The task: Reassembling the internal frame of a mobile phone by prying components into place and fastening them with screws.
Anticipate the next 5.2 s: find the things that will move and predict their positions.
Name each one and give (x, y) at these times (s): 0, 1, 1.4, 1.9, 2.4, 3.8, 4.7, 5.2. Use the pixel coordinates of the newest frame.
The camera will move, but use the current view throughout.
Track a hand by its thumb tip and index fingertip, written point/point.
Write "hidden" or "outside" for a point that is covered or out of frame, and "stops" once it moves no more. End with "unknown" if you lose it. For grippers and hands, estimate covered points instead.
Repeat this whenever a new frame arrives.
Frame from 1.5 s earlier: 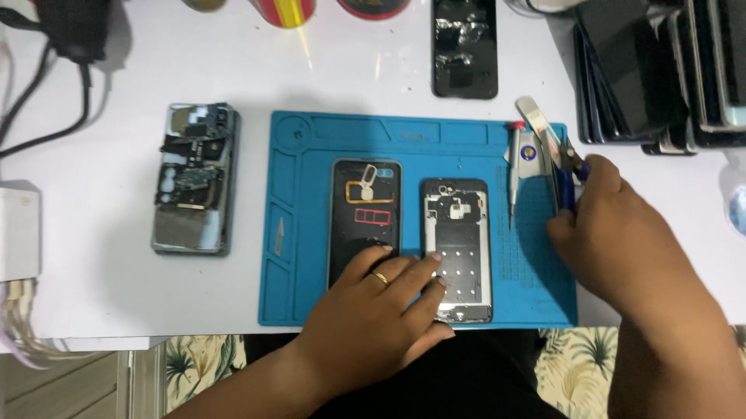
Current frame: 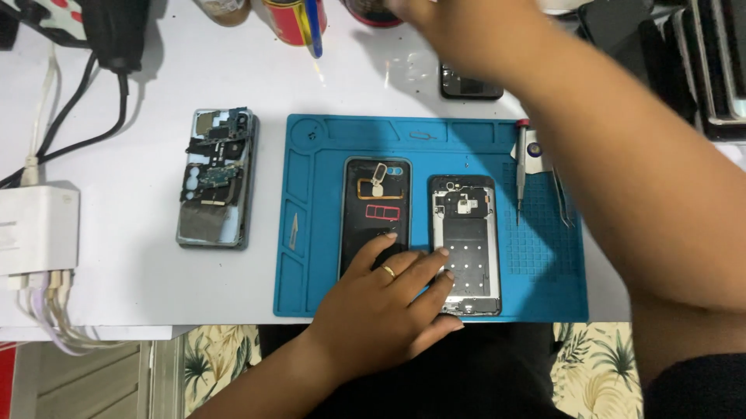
silver precision screwdriver with red cap: (521, 169) (481, 166) (485, 163) (522, 113) (529, 111) (564, 122) (559, 121) (520, 116)
left hand: (459, 323)/(445, 279) (461, 322)/(447, 276) (455, 325)/(444, 279) (418, 188)/(410, 190) (412, 165)/(424, 178) (459, 146)/(469, 175) (451, 140)/(473, 163) (428, 184)/(418, 197)
right hand: (421, 8)/outside (487, 168)/(516, 166) (493, 171)/(511, 167) (525, 101)/(541, 65) (538, 92)/(562, 39) (538, 142)/(615, 70) (539, 138)/(607, 72) (505, 129)/(555, 54)

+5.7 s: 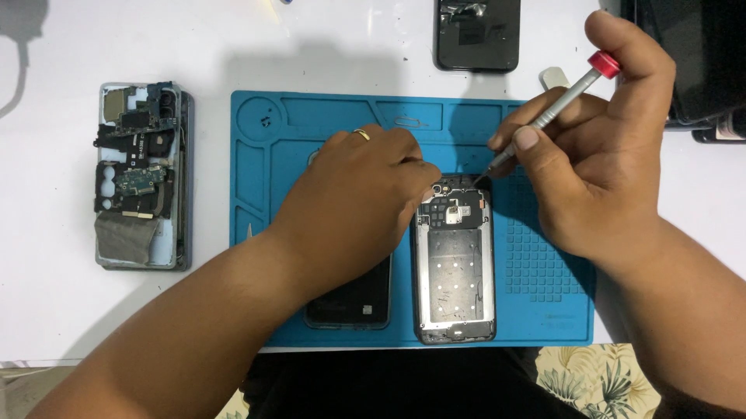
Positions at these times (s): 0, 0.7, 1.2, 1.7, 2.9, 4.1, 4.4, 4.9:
silver precision screwdriver with red cap: (543, 119) (538, 118) (536, 117) (537, 115) (551, 109) (483, 182) (478, 200) (496, 225)
left hand: (412, 189)/(407, 203) (416, 191)/(418, 202) (415, 192)/(418, 201) (415, 203)/(446, 185) (410, 209)/(463, 177) (416, 194)/(420, 196) (418, 191)/(422, 195) (415, 196)/(421, 195)
right hand: (520, 128)/(591, 31) (514, 128)/(585, 32) (516, 123)/(581, 31) (518, 119)/(582, 32) (539, 109)/(592, 20) (491, 195)/(482, 170) (490, 185)/(471, 183) (511, 207)/(471, 183)

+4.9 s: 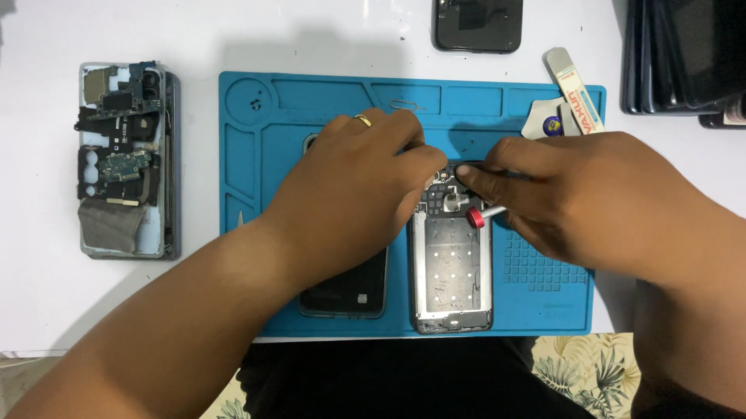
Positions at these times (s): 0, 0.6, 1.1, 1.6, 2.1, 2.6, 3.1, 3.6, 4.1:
silver precision screwdriver with red cap: (494, 212) (555, 141) (536, 151) (491, 182) (511, 170) (514, 165) (503, 174) (509, 168) (510, 166)
right hand: (510, 193)/(469, 168) (529, 163)/(596, 55) (516, 168)/(554, 87) (486, 204)/(496, 160) (494, 190)/(505, 138) (499, 183)/(513, 124) (485, 199)/(499, 151) (487, 189)/(506, 135) (495, 189)/(502, 129)

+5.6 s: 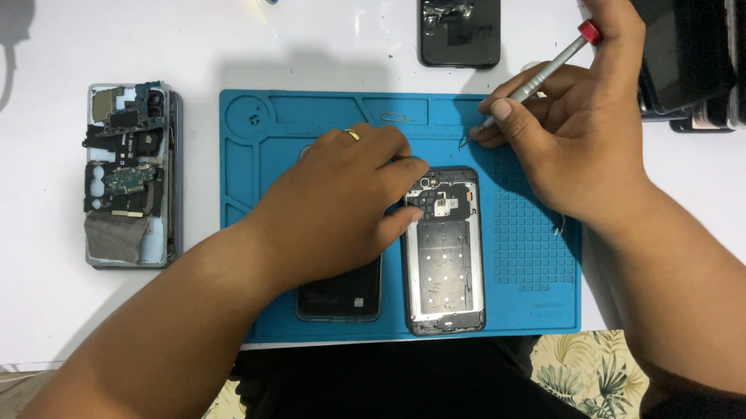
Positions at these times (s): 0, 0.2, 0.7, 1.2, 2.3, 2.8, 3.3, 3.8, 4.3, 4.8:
silver precision screwdriver with red cap: (530, 87) (532, 86) (506, 119) (504, 119) (472, 164) stops
right hand: (495, 101)/outside (498, 98)/outside (480, 135)/(569, 15) (476, 134)/(563, 18) (465, 176)/(499, 115) (449, 181)/(472, 138) (462, 175)/(474, 124) (473, 173)/(468, 140) (448, 181)/(472, 129) (441, 190)/(464, 142)

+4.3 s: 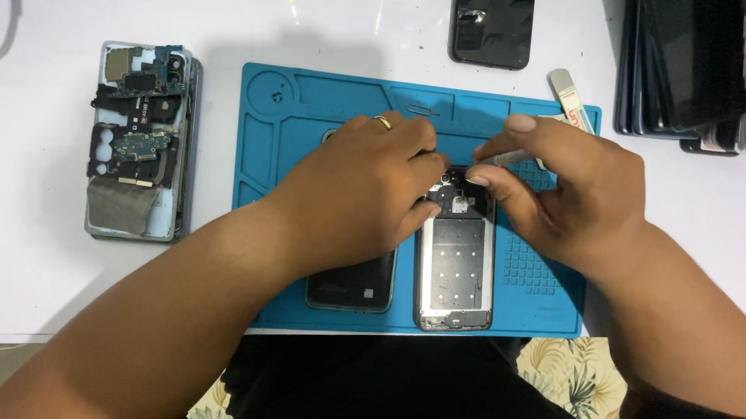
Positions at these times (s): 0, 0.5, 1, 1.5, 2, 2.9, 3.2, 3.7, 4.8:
silver precision screwdriver with red cap: (507, 158) (504, 163) (505, 160) (537, 136) (559, 93) (559, 95) (576, 90) (581, 112) (599, 146)
left hand: (434, 211)/(435, 174) (433, 211)/(434, 176) (431, 211)/(434, 175) (432, 210)/(435, 175) (429, 212)/(430, 174) (426, 213)/(428, 172) (429, 210)/(430, 171) (467, 183)/(462, 162) (474, 178)/(466, 168)
right hand: (476, 176)/(513, 124) (468, 184)/(501, 137) (484, 171)/(511, 124) (505, 155)/(617, 66) (534, 92)/(620, 16) (530, 96)/(615, 20) (546, 92)/(640, 20) (554, 114)/(687, 19) (545, 149)/(735, 84)

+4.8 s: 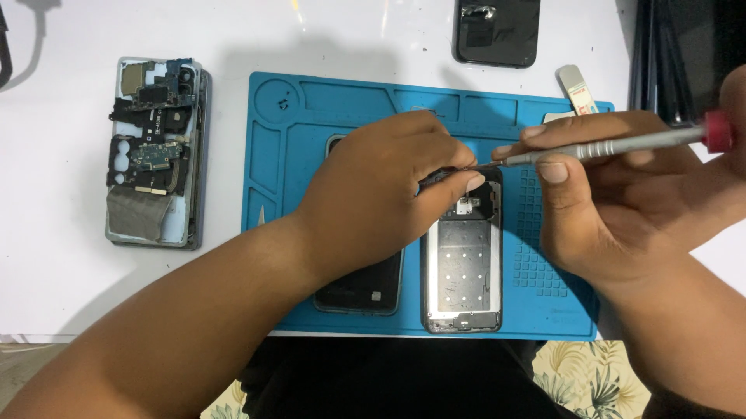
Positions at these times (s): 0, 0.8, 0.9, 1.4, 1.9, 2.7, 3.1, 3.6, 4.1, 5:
silver precision screwdriver with red cap: (600, 148) (589, 143) (584, 143) (574, 141) (566, 151) (543, 171) (549, 161) (549, 161) (544, 170) (541, 164)
left hand: (476, 181)/(468, 171) (438, 193)/(435, 180) (439, 193)/(435, 180) (436, 194)/(431, 179) (436, 195)/(432, 179) (403, 118)/(411, 112) (401, 115)/(408, 114) (403, 114)/(408, 112) (402, 115)/(408, 114) (405, 128)/(411, 125)
right hand: (548, 150)/(736, 84) (557, 154)/(633, 84) (553, 150)/(624, 84) (539, 158)/(603, 87) (527, 172)/(566, 114) (546, 194)/(542, 145) (540, 194)/(537, 131) (544, 192)/(537, 132) (536, 198)/(534, 144) (532, 198)/(533, 140)

